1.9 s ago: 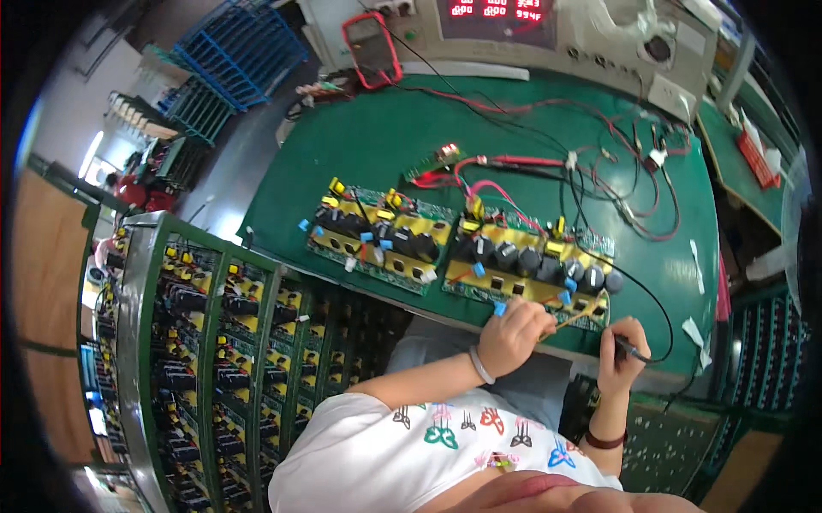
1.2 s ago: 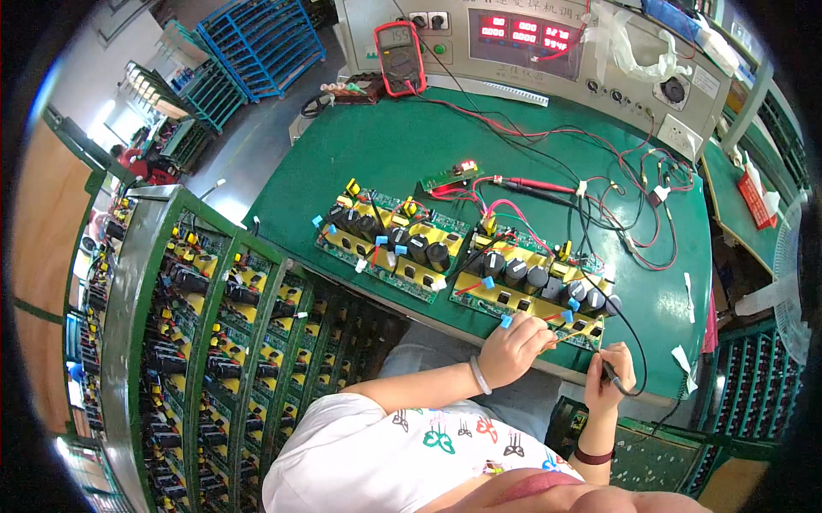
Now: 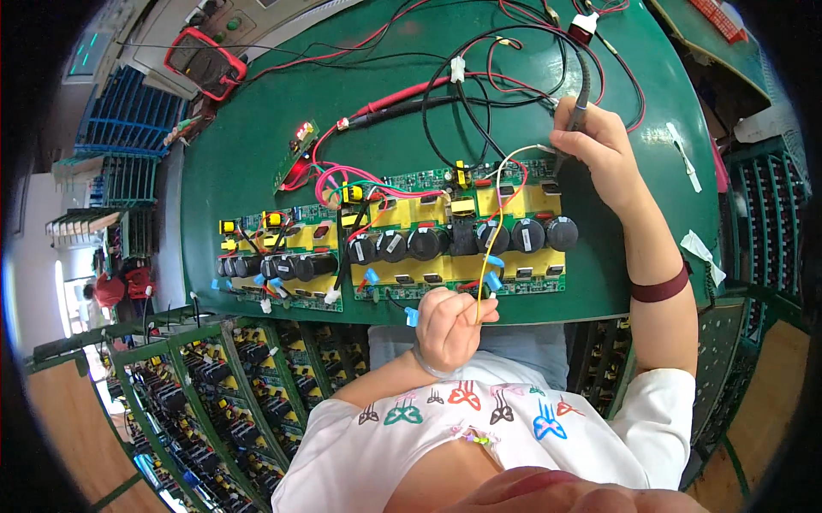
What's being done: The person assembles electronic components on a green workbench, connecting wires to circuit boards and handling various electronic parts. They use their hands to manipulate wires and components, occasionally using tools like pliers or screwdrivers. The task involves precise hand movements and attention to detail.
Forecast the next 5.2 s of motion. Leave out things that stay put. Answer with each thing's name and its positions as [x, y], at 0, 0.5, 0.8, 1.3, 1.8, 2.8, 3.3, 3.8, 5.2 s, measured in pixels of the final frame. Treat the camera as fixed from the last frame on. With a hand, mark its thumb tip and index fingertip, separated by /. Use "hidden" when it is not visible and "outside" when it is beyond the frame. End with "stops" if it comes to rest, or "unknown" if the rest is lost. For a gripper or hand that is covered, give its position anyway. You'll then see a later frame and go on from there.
grey oscilloscope probe: [575, 118] [576, 121] [577, 117] [561, 131] [554, 127] [558, 122] [585, 120] hidden hidden
yellow ground lead wire: [492, 244] [478, 270] [476, 274] [468, 266] [469, 258] [461, 284] [485, 323] [478, 299] [478, 299]
left hand: [490, 309]/[490, 300] [497, 298]/[496, 293] [500, 295]/[497, 288] [486, 299]/[494, 293] [485, 300]/[493, 295] [504, 292]/[495, 285] [539, 325]/[538, 318] [594, 351]/[615, 329] [447, 171]/[452, 162]
right hand: [556, 133]/[565, 140] [562, 135]/[572, 139] [563, 131]/[574, 137] [543, 131]/[548, 143] [526, 142]/[536, 148] [536, 130]/[543, 140] [589, 90]/[583, 102] [578, 28]/[594, 9] [455, 52]/[459, 45]

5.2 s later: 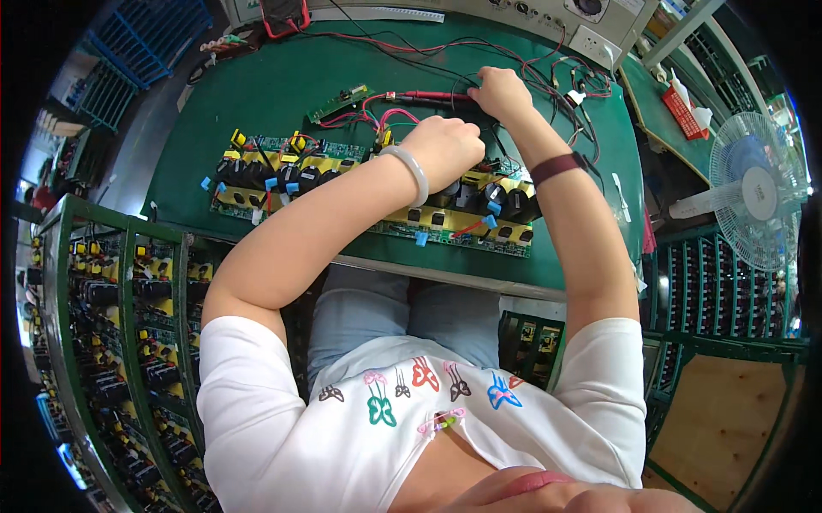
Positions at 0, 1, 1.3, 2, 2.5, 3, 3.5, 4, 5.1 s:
off-white power lead connector: hidden hidden [507, 75] [511, 70] [500, 75] [536, 92] [517, 105] [531, 103] [520, 107]
white plug on black wires: [341, 216] [341, 216] [341, 216] [341, 216] [341, 216] [341, 180] [467, 84] [480, 102] [484, 109]
left hand: [459, 157]/[463, 154] [353, 143]/[364, 141] [369, 147]/[368, 146] [375, 147]/[371, 144] [384, 151]/[372, 143] [356, 179]/[364, 162] [455, 100]/[457, 99] [471, 113]/[467, 113] [466, 104]/[451, 126]
right hand: [480, 86]/[483, 82] [509, 61]/[500, 69] [516, 56]/[498, 63] [546, 65]/[522, 57] [538, 75]/[523, 60] [537, 99]/[535, 88] [507, 102]/[494, 93] [514, 99]/[503, 87] [506, 94]/[488, 89]

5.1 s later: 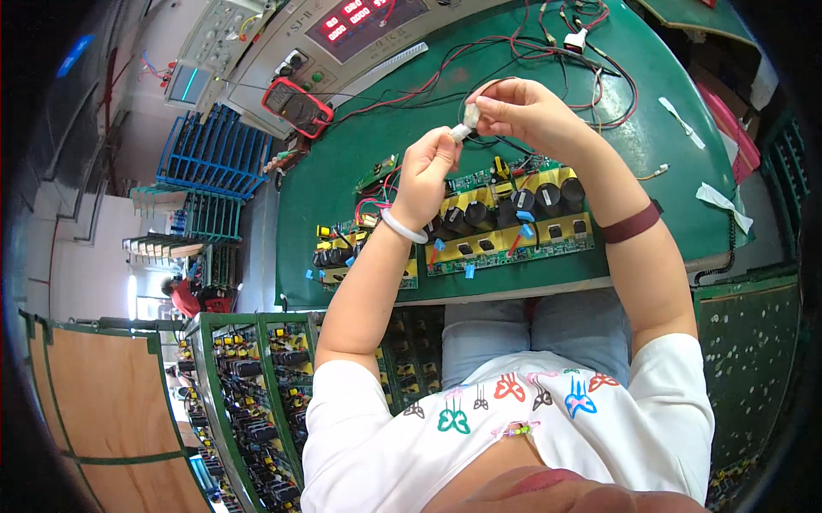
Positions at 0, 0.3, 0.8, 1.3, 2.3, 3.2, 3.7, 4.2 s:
grey oscilloscope probe: hidden hidden hidden hidden hidden [556, 30] [574, 182] [541, 251]
yellow ground lead wire: [645, 177] [645, 177] [645, 177] [645, 177] [645, 177] [599, 197] [551, 260] [456, 227]
off-white power lead connector: [471, 115] [467, 115] [468, 117] [469, 115] [508, 117] stops
white plug on black wires: [460, 131] [452, 127] [456, 128] [458, 124] [496, 125] stops
left hand: [451, 133]/[459, 155] [440, 126]/[450, 152] [447, 134]/[444, 159] [450, 128]/[453, 149] [431, 365]/[449, 343] [550, 303]/[526, 200] [480, 339]/[494, 335] [454, 284]/[449, 276]
right hand: [478, 99]/[467, 103] [477, 101]/[467, 104] [469, 109]/[465, 113] [476, 103]/[468, 110] [575, 42]/[577, 39] [564, 24]/[575, 47] [570, 156]/[556, 155] [509, 255]/[514, 247]

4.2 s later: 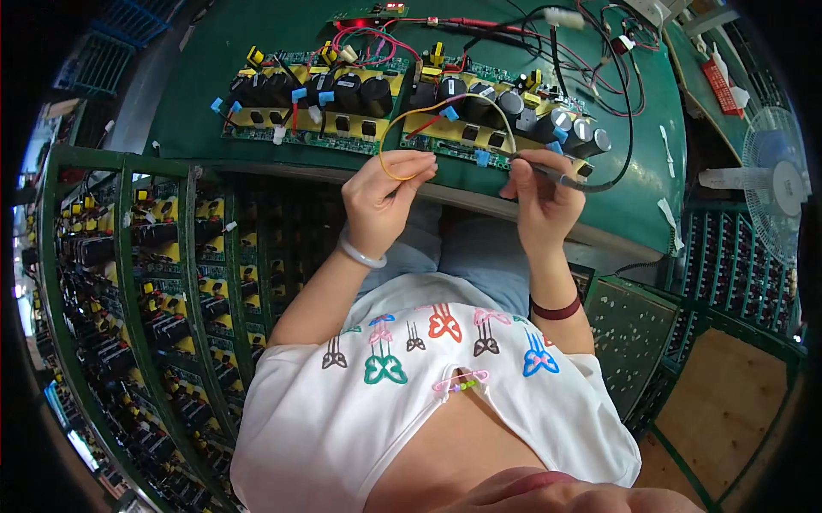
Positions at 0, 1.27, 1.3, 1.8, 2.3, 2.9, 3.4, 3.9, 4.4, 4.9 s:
grey oscilloscope probe: [552, 174] [525, 189] [525, 188] [525, 192] [524, 196] [516, 188] [518, 179] [517, 186] [517, 186] [511, 190]
yellow ground lead wire: [417, 112] [405, 160] [405, 160] [419, 173] [432, 162] [432, 141] [425, 130] [444, 124] [456, 139] [440, 128]
right hand: [515, 162]/[521, 157] [490, 176]/[497, 169] [490, 177]/[497, 169] [488, 181]/[497, 170] [501, 178]/[502, 169] [489, 178]/[497, 174] [492, 173]/[499, 165] [489, 171]/[499, 168] [487, 173]/[501, 169] [483, 174]/[497, 171]

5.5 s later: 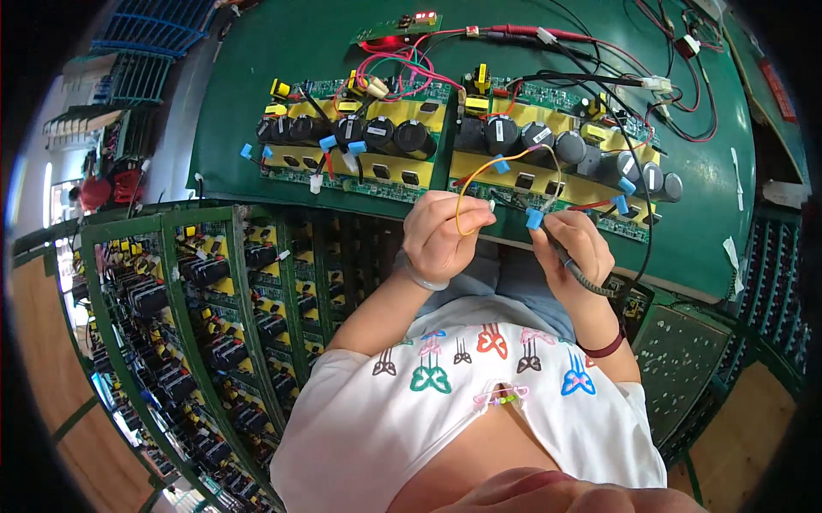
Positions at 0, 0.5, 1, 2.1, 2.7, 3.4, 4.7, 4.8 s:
grey oscilloscope probe: [565, 259] [566, 260] [566, 259] [567, 253] [589, 270] [589, 263] [634, 84] [636, 87]
yellow ground lead wire: [485, 167] [497, 176] [509, 192] [516, 180] [530, 172] [526, 182] [516, 161] [519, 164]
right hand: [529, 229]/[547, 221] [531, 232]/[550, 225] [532, 232]/[551, 226] [536, 226]/[550, 221] [559, 238]/[575, 238] [561, 227]/[575, 231] [593, 76]/[619, 84] [595, 76]/[618, 87]

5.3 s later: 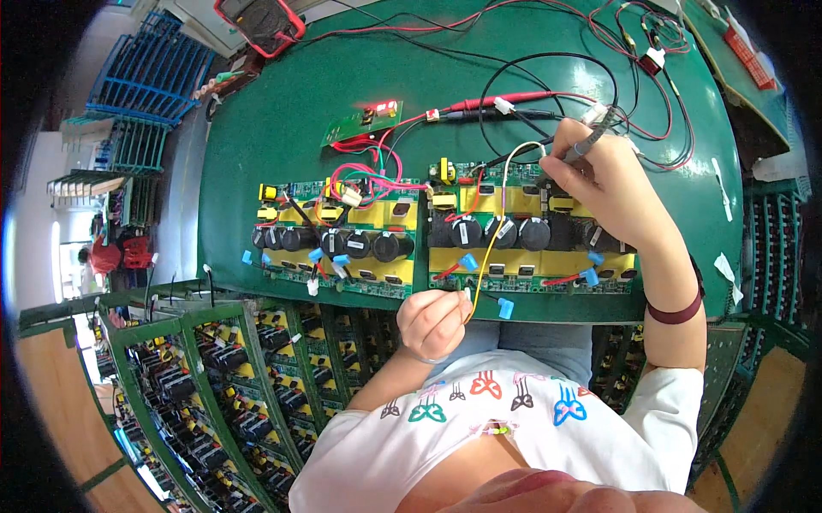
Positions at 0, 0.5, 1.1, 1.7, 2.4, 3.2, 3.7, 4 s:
grey oscilloscope probe: [582, 147] [577, 152] [566, 148] [526, 139] [517, 134] [520, 112] [522, 110] [526, 108]
yellow ground lead wire: [492, 244] [488, 258] [496, 237] [467, 241] [466, 243] [477, 234] [475, 225] [478, 225]
left hand: [458, 301]/[464, 306] [459, 302]/[466, 313] [471, 295]/[471, 295] [467, 297]/[473, 303] [466, 296]/[471, 304] [470, 281]/[473, 282] stops
right hand: [548, 163]/[570, 160] [550, 167]/[571, 163] [544, 163]/[563, 159] [497, 160]/[523, 154] [495, 157]/[514, 152] [500, 136]/[519, 132] [498, 137]/[512, 126] [505, 130]/[514, 125]

